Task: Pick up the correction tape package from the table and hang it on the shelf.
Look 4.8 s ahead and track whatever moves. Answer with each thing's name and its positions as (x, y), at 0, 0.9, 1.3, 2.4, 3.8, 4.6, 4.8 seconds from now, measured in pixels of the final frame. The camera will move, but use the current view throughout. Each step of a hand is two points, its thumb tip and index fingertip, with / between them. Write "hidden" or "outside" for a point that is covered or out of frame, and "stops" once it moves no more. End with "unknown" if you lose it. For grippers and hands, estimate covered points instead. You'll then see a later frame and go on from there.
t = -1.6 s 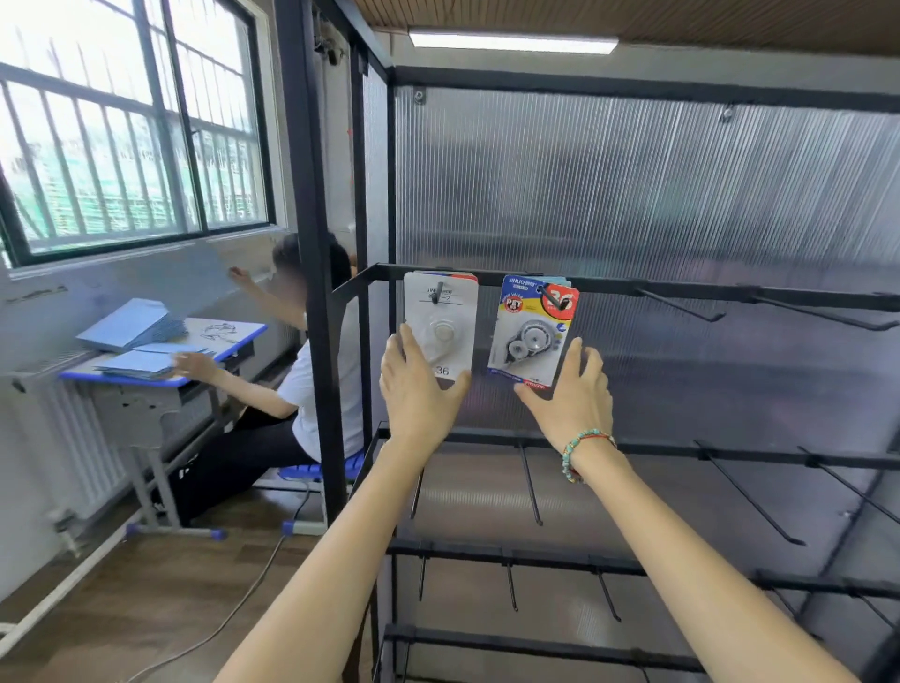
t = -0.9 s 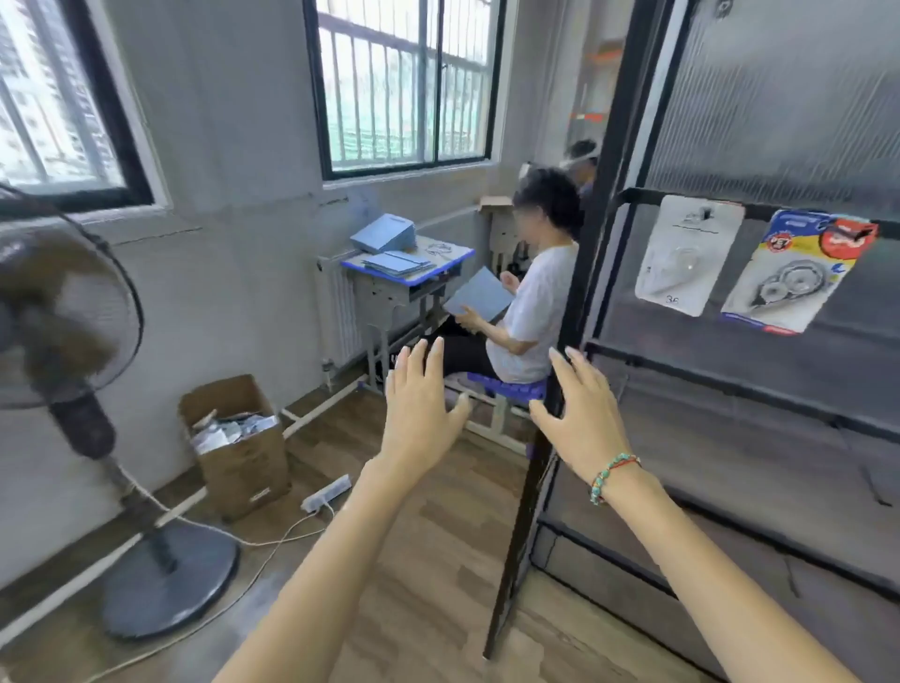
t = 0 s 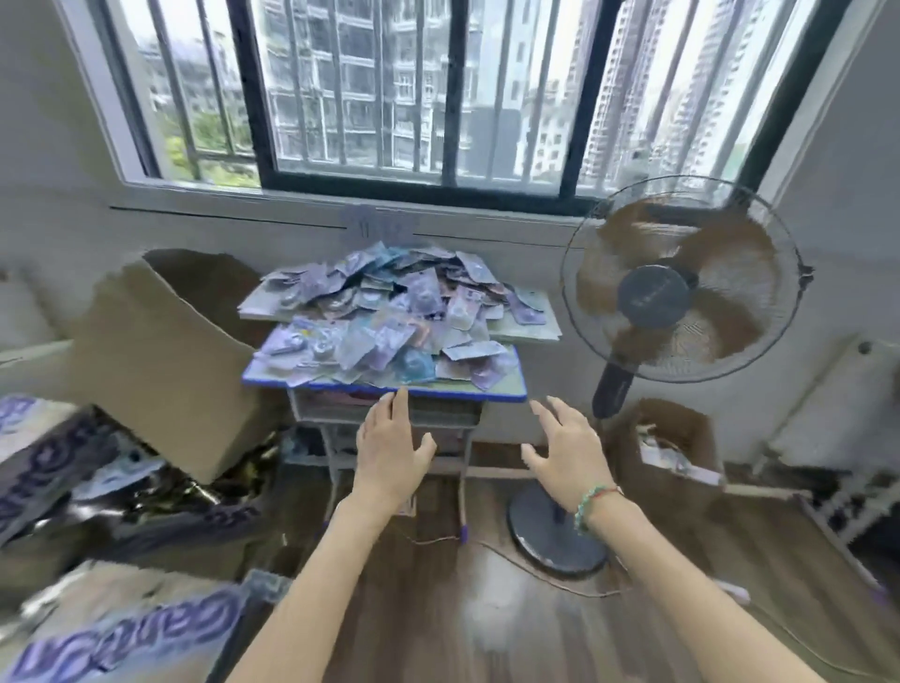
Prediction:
olive correction tape pack: hidden (326, 343) (326, 343) (330, 343) (323, 334) (430, 281) (475, 299)
white correction tape pack: hidden (354, 346) (354, 346) (397, 326) (404, 312) (492, 288) (542, 318)
left hand: (428, 427)/(396, 380) (342, 346)/(319, 325) (326, 334)/(311, 315) (340, 344)/(321, 327) (344, 327)/(298, 323) (437, 287)/(399, 259) (477, 309)/(447, 276)
right hand: (521, 441)/(532, 395) (418, 344)/(428, 331) (374, 329)/(386, 328) (411, 320)/(424, 323) (385, 314)/(422, 290) (464, 294)/(522, 273) (512, 319)/(585, 308)

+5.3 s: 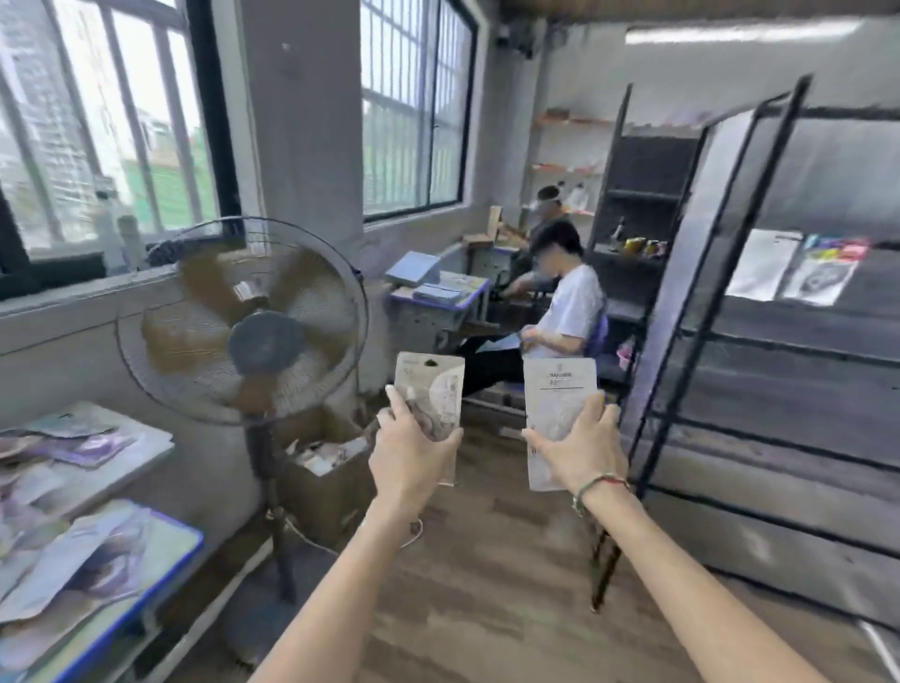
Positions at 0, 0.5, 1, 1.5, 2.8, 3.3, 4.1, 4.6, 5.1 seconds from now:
olive correction tape pack: (429, 401) (743, 358) (829, 319) (819, 261) (819, 262) (811, 262) (804, 262) (799, 262) (785, 258)
white correction tape pack: (560, 413) outside outside outside outside outside outside (897, 272) (870, 265)
left hand: (460, 422)/(383, 379) (774, 386)/(694, 338) (858, 339)/(785, 298) (841, 277)/(784, 244) (836, 280)/(783, 244) (827, 283)/(777, 248) (822, 282)/(771, 251) (815, 281)/(765, 250) (800, 276)/(750, 250)
right hand: (521, 429)/(596, 393) (886, 422)/outside outside (877, 284)/outside (865, 282)/outside (860, 280)/outside (865, 287)/outside (845, 286)/outside (820, 279)/(887, 257)

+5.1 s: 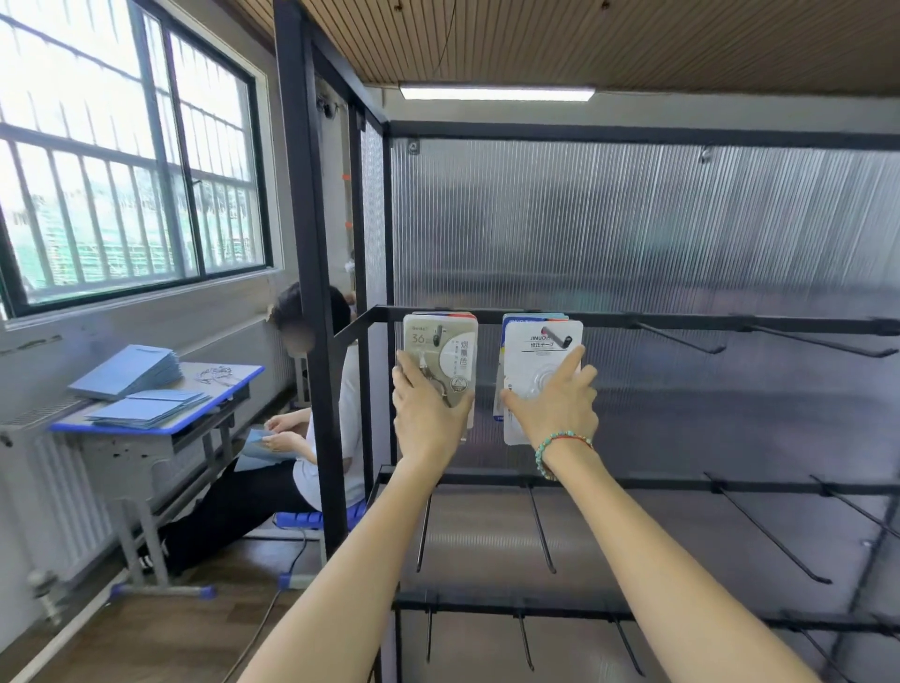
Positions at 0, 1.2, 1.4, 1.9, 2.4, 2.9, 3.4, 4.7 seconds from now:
white correction tape pack: (541, 375) (517, 391) stops
left hand: (472, 389)/(394, 351) (274, 666)/(209, 585) outside unknown
right hand: (501, 391)/(583, 346) (351, 633)/(354, 539) outside unknown

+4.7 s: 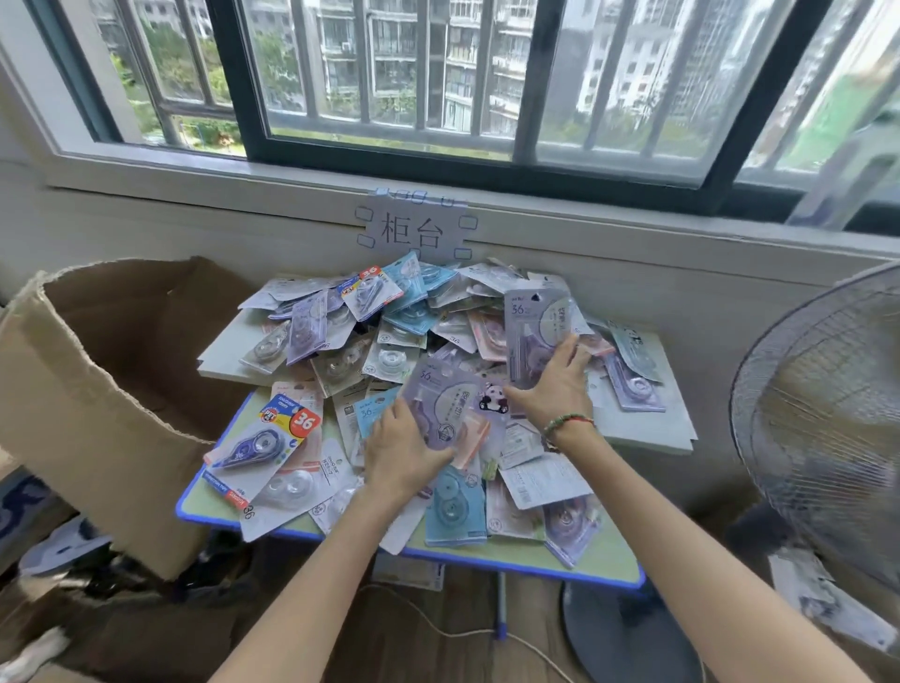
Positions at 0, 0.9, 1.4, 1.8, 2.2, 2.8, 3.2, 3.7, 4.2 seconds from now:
purple correction tape pack: (442, 400) outside hidden hidden hidden hidden hidden hidden hidden
purple correction tape pack: (539, 337) outside hidden hidden hidden hidden hidden hidden hidden
left hand: (463, 444)/(405, 404) outside/(768, 541) unknown

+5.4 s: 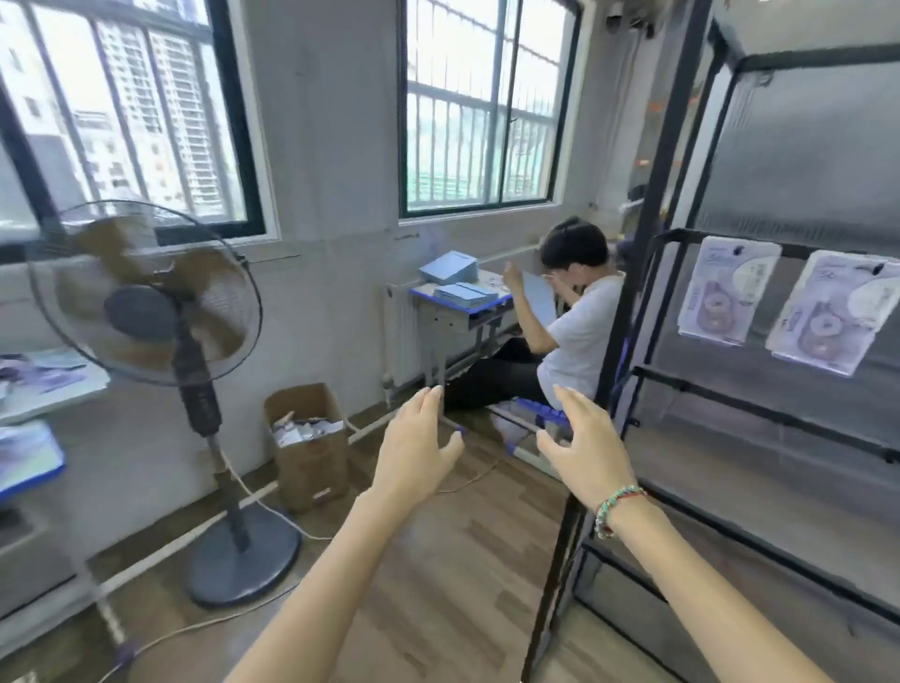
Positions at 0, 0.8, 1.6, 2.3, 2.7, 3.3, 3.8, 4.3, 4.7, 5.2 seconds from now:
blue correction tape pack: hidden outside outside outside outside outside outside outside outside (8, 353)
pink correction tape pack: hidden outside outside outside outside outside outside outside outside (95, 359)
left hand: (457, 425)/(436, 378) outside outside outside outside outside outside outside outside outside
right hand: (537, 427)/(555, 380) outside outside outside outside outside outside outside outside (42, 383)/(132, 340)

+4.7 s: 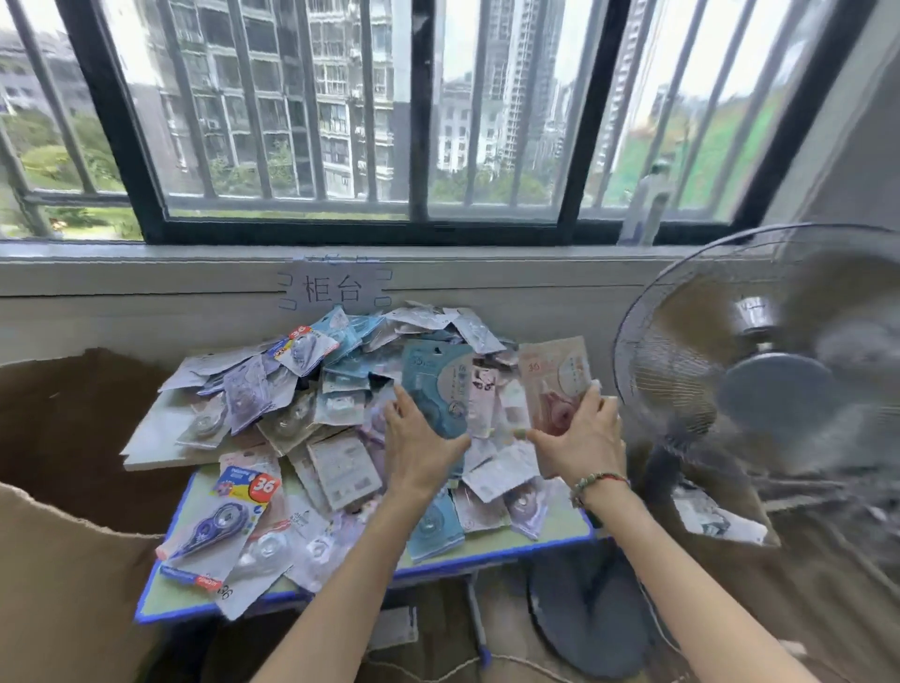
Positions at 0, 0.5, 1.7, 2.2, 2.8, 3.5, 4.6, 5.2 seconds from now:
blue correction tape pack: (437, 390) outside hidden hidden hidden hidden hidden hidden
pink correction tape pack: (555, 387) outside hidden hidden hidden hidden hidden hidden
left hand: (472, 432)/(391, 381) outside/(820, 489) unknown
right hand: (523, 424)/(600, 377) outside unknown

